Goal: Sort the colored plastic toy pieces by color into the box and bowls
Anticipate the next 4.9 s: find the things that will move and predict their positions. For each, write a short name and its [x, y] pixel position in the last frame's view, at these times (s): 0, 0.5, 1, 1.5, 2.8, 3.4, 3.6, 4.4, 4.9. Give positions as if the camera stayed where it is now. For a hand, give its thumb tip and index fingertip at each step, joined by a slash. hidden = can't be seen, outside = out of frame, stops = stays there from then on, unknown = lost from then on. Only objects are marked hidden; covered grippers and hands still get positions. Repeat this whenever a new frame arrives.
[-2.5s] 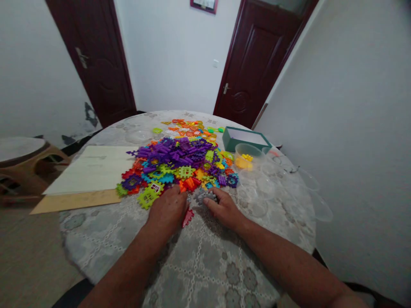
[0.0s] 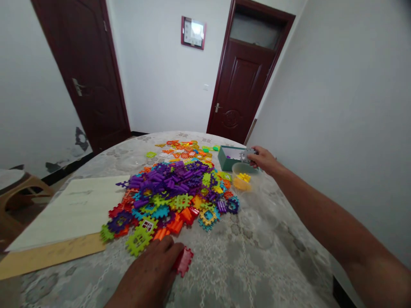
stack of gray toy pieces: [248, 156] [325, 200] [335, 213] [329, 218] [316, 218] [306, 239] stops
red square toy piece: [184, 261] [191, 256] [199, 244] [199, 244] [199, 244] [199, 244] [199, 244] [200, 242] [256, 197]
left hand: [174, 268]/[186, 261] [182, 258]/[190, 248] unknown
right hand: [247, 157]/[246, 152] [327, 202]/[321, 189] [337, 218]/[334, 204] [329, 221]/[323, 208] [318, 220]/[313, 208] [258, 249]/[247, 236] [213, 248]/[206, 226] [205, 239]/[200, 237] [260, 196]/[257, 191]

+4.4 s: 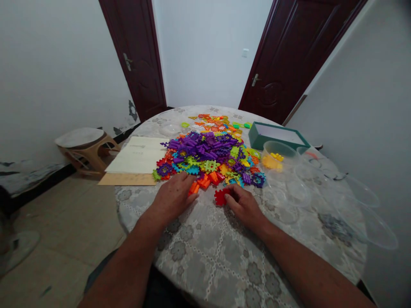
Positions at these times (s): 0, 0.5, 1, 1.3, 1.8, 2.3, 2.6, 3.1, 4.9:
red square toy piece: [222, 198] [286, 173] [275, 193] stops
yellow toy piece: hidden [231, 182] [231, 182] [230, 185] [234, 183] [284, 145] hidden hidden hidden
green cardboard box: [278, 139] [278, 139] [278, 139] [278, 139] [278, 139] [278, 139] [278, 139] [278, 139] [279, 124]
red-orange ridged toy pieces: hidden hidden [211, 177] [211, 177] [210, 177] [211, 178] [211, 182] [217, 195] hidden
left hand: [195, 193]/[197, 183] [204, 186]/[205, 184] [205, 184]/[207, 179] [205, 182]/[205, 180] [203, 180]/[207, 173] [206, 179]/[208, 171] [209, 187]/[215, 176] [215, 197]/[221, 189] unknown
right hand: [227, 196]/[222, 194] [291, 172]/[288, 167] [239, 190]/[231, 184] [234, 192]/[227, 187] [240, 186]/[235, 181] [292, 148]/[287, 143] [256, 169]/[250, 164] [234, 197]/[226, 192] [290, 137]/[288, 140]

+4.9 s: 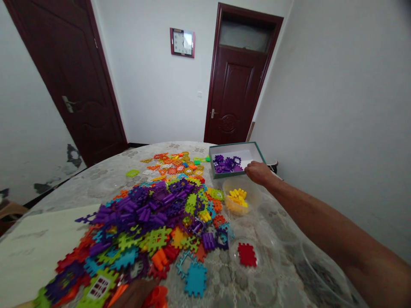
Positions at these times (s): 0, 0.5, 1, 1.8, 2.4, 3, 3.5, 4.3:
green cardboard box: [236, 160] [236, 170] [235, 171] [239, 175] stops
red-orange ridged toy pieces: hidden hidden [160, 298] [171, 297] [181, 292] [192, 286] [280, 215] [268, 227]
orange ridged toy pieces: [118, 294] [118, 294] [118, 294] [118, 294] [118, 294] [118, 294] [118, 294] outside
right hand: [249, 172]/[249, 174] [247, 178]/[250, 178] [249, 177]/[249, 178] outside/[162, 307] outside/[178, 299] outside/[191, 287] [282, 221]/[281, 211] outside

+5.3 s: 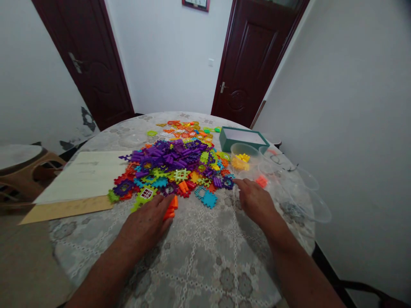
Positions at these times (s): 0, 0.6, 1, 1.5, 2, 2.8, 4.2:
orange ridged toy pieces: [171, 206] [172, 207] [175, 207] [175, 206] [176, 206] [181, 206] [179, 210]
small clear plastic bowl: [243, 195] [239, 188] [237, 187] [235, 184] [237, 183] [244, 189] [244, 189]
left hand: [168, 215]/[173, 198] [170, 215]/[176, 202] [172, 214]/[178, 203] [171, 213]/[176, 200] [174, 212]/[178, 199] [181, 208]/[182, 203] [176, 203]/[181, 201]
right hand: [243, 192]/[233, 182] [237, 185]/[229, 173] [236, 186]/[229, 174] [235, 187]/[229, 174] [230, 186]/[225, 176] [195, 217]/[188, 211] [199, 219]/[191, 213]

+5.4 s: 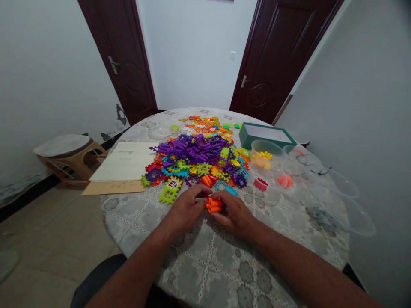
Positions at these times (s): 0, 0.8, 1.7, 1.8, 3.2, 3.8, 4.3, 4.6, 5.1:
orange ridged toy pieces: [214, 204] [306, 160] [294, 185] stops
lime green window toy pieces: [170, 190] [170, 190] [181, 189] [182, 189] [217, 202] [222, 200] [223, 200] [224, 194] [225, 190]
lime green lattice toy piece: [201, 169] [201, 169] [201, 169] [201, 169] [201, 169] [204, 168] [203, 183] [208, 184] [203, 179]
left hand: [206, 201]/[214, 196] [171, 182]/[168, 173] [177, 192]/[180, 184] [180, 192]/[183, 184] [204, 196]/[211, 191] [203, 182]/[203, 176] [198, 192]/[200, 188] [207, 193]/[208, 183] [204, 190]/[206, 178]
right hand: [215, 214]/[211, 201] [300, 163]/[305, 157] [237, 196]/[227, 191] [231, 199]/[221, 192] [221, 204]/[216, 197] [227, 204]/[220, 198] [227, 203]/[221, 198] [227, 195]/[223, 190] [229, 192]/[226, 182]

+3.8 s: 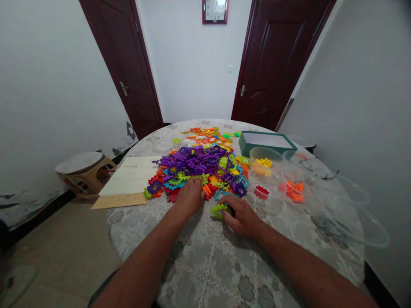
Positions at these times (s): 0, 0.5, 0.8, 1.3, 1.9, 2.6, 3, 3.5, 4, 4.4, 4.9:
lime green window toy pieces: [219, 210] [220, 211] [222, 205] [224, 200] [222, 203] [221, 205] [221, 205] [221, 199] [224, 201] [258, 178] [307, 153]
lime green lattice toy piece: [203, 179] [203, 193] [207, 195] [202, 190] [204, 191] [202, 190] [203, 190] hidden hidden hidden hidden
left hand: [203, 192]/[202, 186] [198, 203]/[200, 199] [206, 203]/[206, 193] [203, 200]/[205, 189] [202, 200]/[201, 194] [194, 199]/[199, 188] [199, 198]/[199, 189] [214, 201]/[219, 200] [219, 201]/[222, 196] [214, 195]/[216, 193] [206, 191]/[208, 189]
right hand: [226, 214]/[219, 208] [225, 213]/[219, 208] [225, 205]/[221, 200] [227, 202]/[225, 192] [225, 206]/[224, 199] [225, 208]/[224, 202] [224, 208]/[224, 202] [226, 204]/[224, 195] [227, 206]/[226, 194] [262, 184]/[257, 175] [312, 157]/[309, 150]

